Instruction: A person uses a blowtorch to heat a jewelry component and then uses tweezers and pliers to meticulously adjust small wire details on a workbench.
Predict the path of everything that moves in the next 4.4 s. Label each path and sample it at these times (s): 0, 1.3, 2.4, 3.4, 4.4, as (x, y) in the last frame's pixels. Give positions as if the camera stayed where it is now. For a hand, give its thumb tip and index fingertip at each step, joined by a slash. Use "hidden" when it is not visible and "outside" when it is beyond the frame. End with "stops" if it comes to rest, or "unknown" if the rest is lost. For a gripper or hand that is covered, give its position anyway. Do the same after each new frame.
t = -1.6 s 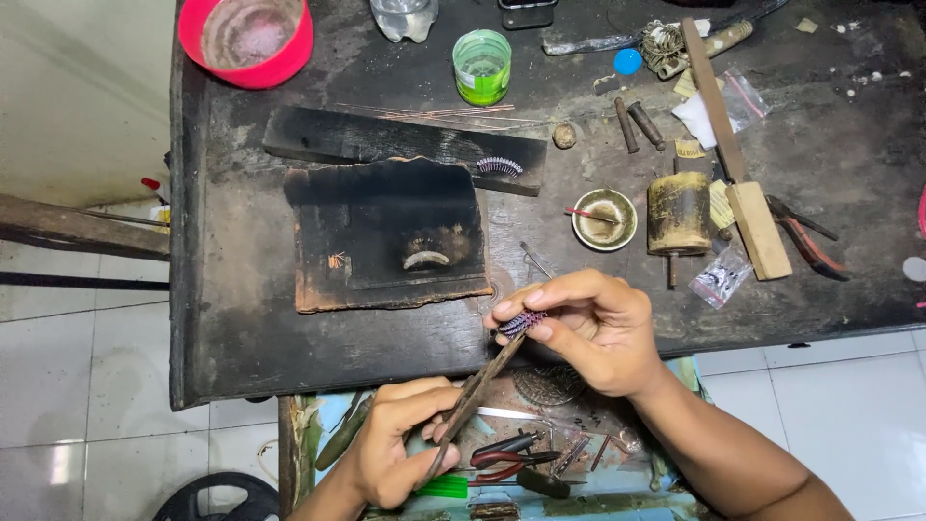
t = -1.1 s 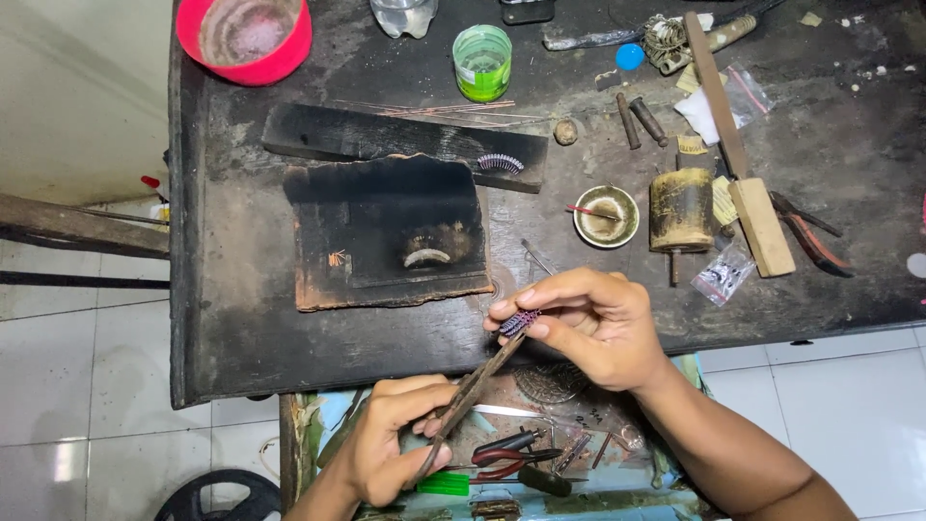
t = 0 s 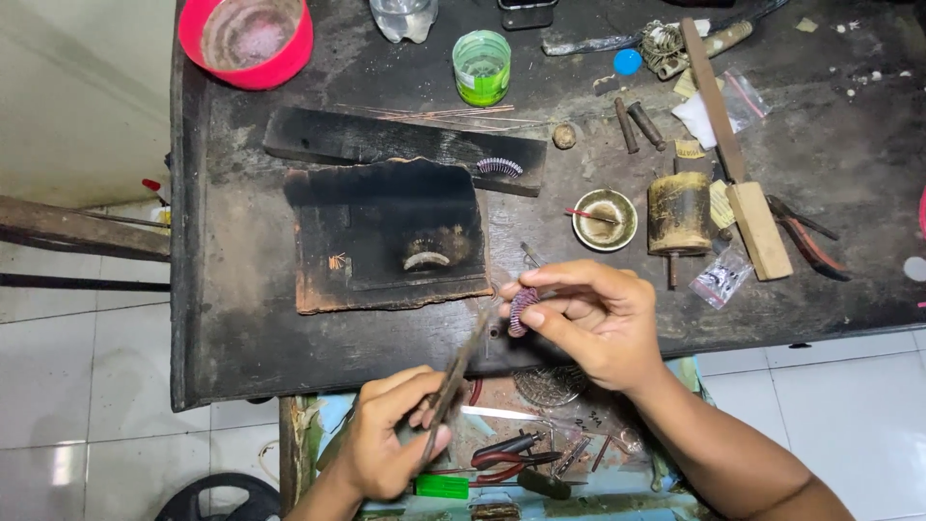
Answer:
rusty metal shears: (453, 379) (473, 360) (471, 363) stops
left hand: (450, 432)/(464, 393) (459, 411)/(474, 388) (460, 414)/(473, 389) (459, 413)/(473, 393) (446, 415)/(463, 391)

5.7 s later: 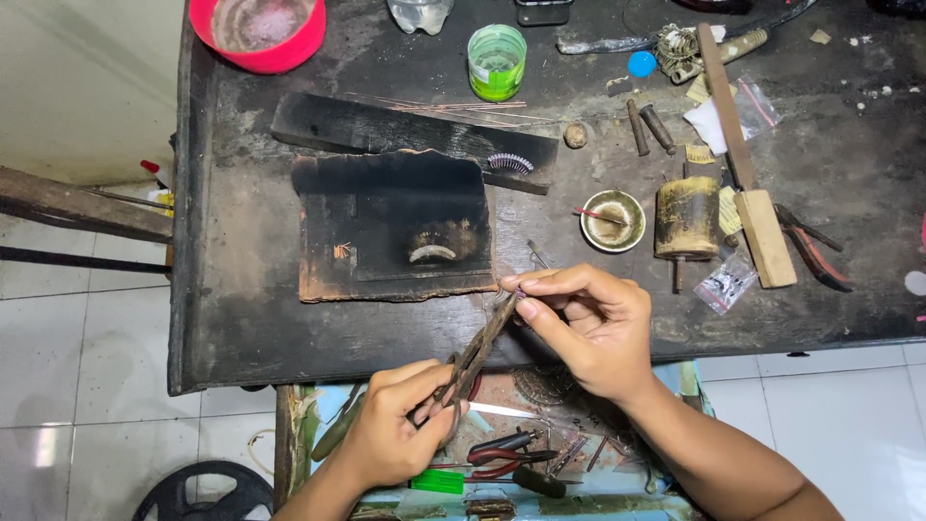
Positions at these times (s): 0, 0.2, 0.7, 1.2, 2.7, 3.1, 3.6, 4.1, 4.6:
curved purple-silver jewelry piece: (518, 300) (518, 299) (514, 307) (538, 302) (553, 267) (550, 265) (543, 275) stops
left hand: (450, 412)/(472, 384) (451, 411)/(471, 387) (460, 413)/(475, 392) (455, 406)/(466, 382) (460, 392)/(470, 361) (463, 401)/(477, 372) (464, 404)/(477, 379) (458, 405)/(470, 387) (450, 397)/(465, 379)
right hand: (527, 313)/(534, 298) (525, 313)/(533, 298) (530, 311)/(536, 284) (553, 304)/(568, 274) (571, 284)/(595, 259) (543, 300)/(588, 253) (537, 308)/(584, 265) (536, 310)/(580, 265) (535, 309)/(576, 266)

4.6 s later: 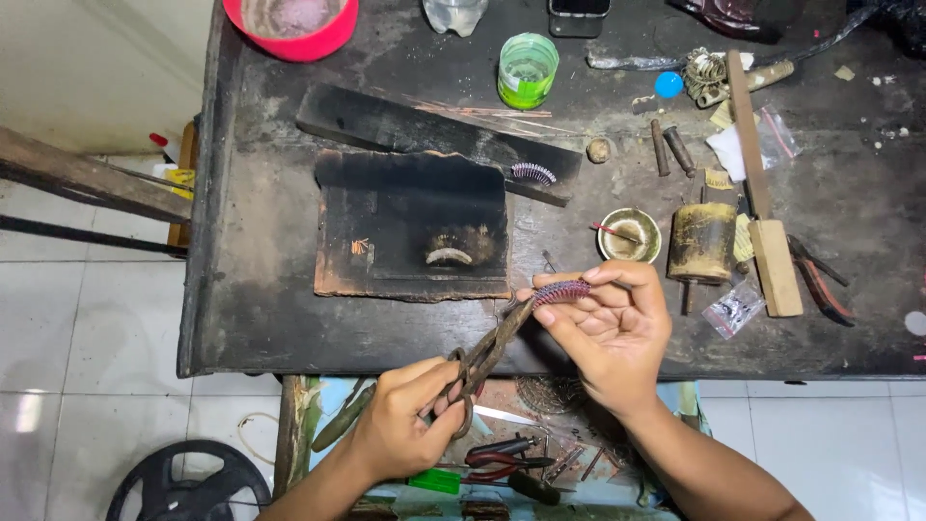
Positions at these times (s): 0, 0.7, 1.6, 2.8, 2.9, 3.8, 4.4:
curved purple-silver jewelry piece: (560, 291) (553, 289) (556, 318) (521, 371) (519, 373) (518, 379) (526, 394)
rusty metal shears: (482, 359) (461, 356) (472, 406) (479, 439) stops
left hand: (458, 405)/(474, 388) (458, 399)/(464, 381) (422, 414)/(436, 389) (506, 373)/(508, 357) (504, 375)/(502, 364) (494, 369)/(499, 358) (505, 374)/(505, 360)
right hand: (550, 322)/(596, 282) (567, 304)/(579, 264) (572, 322)/(586, 293) (528, 366)/(536, 354) (527, 371)/(532, 361) (526, 379)/(526, 367) (530, 377)/(528, 371)

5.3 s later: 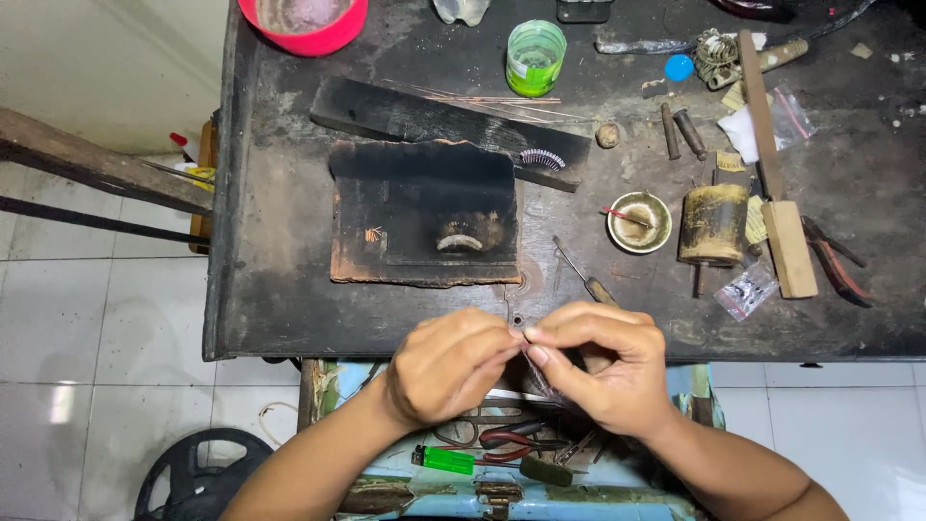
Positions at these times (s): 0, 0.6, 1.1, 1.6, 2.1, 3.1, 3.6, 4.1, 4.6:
curved purple-silver jewelry piece: (535, 372) (592, 228) (581, 239) (589, 230) (587, 234) (569, 275) (560, 287) (548, 290) (550, 287)
silver tweezers: (509, 394) (509, 394) (509, 394) (542, 377) (534, 385) (559, 424) (485, 295) (476, 293) (483, 286)
left hand: (512, 350)/(514, 338) (491, 300)/(489, 276) (537, 399)/(542, 386) (522, 366)/(523, 363) (520, 396)/(506, 392) (512, 431)/(579, 400) (490, 321)/(495, 303) (473, 308)/(481, 288) (479, 307)/(478, 283)
right hand: (537, 357)/(534, 345) (620, 229)/(624, 210) (565, 267)/(592, 213) (568, 264)/(613, 207) (569, 264)/(610, 211) (558, 307)/(581, 252) (567, 306)/(572, 266) (554, 312)/(564, 273) (556, 314)/(573, 265)

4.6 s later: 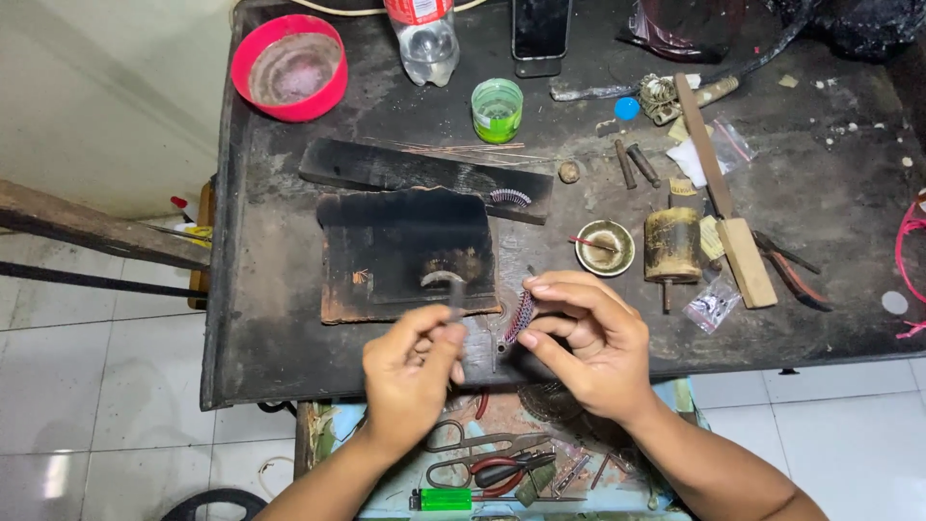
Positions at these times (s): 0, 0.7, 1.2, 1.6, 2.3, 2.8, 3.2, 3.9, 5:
curved purple-silver jewelry piece: (521, 316) (513, 320) (514, 317) (513, 323) (515, 315) (514, 315) (513, 316) (533, 297) (527, 307)
silver tweezers: (456, 316) (501, 333) (498, 340) (498, 342) (499, 338) (500, 337) (499, 340) (496, 338) (503, 325)
left hand: (459, 338)/(456, 317) (498, 369)/(503, 338) (497, 375)/(507, 338) (500, 382)/(507, 342) (501, 374)/(505, 337) (503, 370)/(505, 339) (501, 371)/(503, 340) (500, 374)/(502, 333) (507, 367)/(503, 344)
right hand: (529, 340)/(538, 294) (526, 344)/(526, 302) (526, 342)/(523, 295) (524, 344)/(521, 298) (526, 337)/(523, 290) (528, 335)/(520, 296) (524, 335)/(518, 299) (546, 318)/(549, 270) (540, 328)/(539, 284)

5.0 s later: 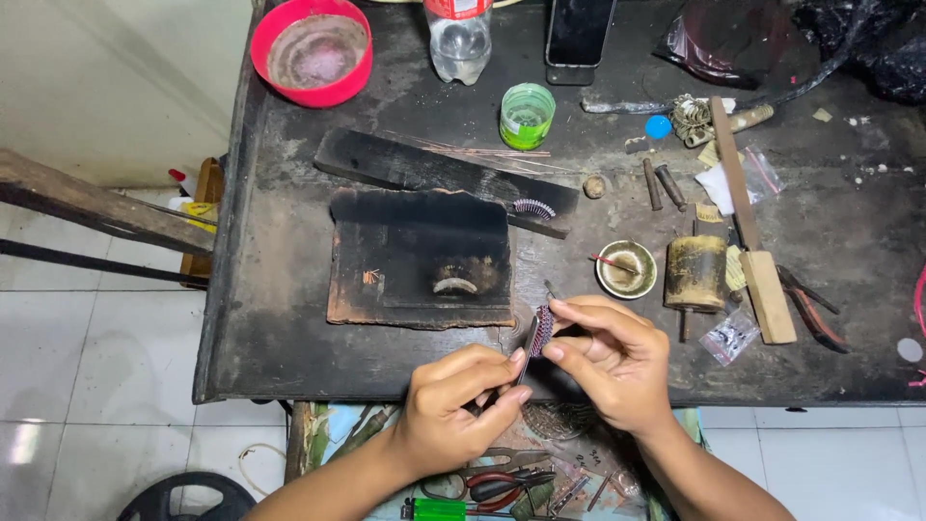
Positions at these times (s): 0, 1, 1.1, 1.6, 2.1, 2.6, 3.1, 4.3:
curved purple-silver jewelry piece: (543, 330) (540, 320) (545, 315) (538, 322) (533, 326) (526, 336) stops
right hand: (554, 353)/(558, 308) (550, 343)/(556, 297) (556, 339)/(563, 291) (549, 345)/(554, 296) (545, 351)/(547, 303) (537, 358)/(537, 317) (535, 362)/(536, 330) (533, 360)/(536, 336)

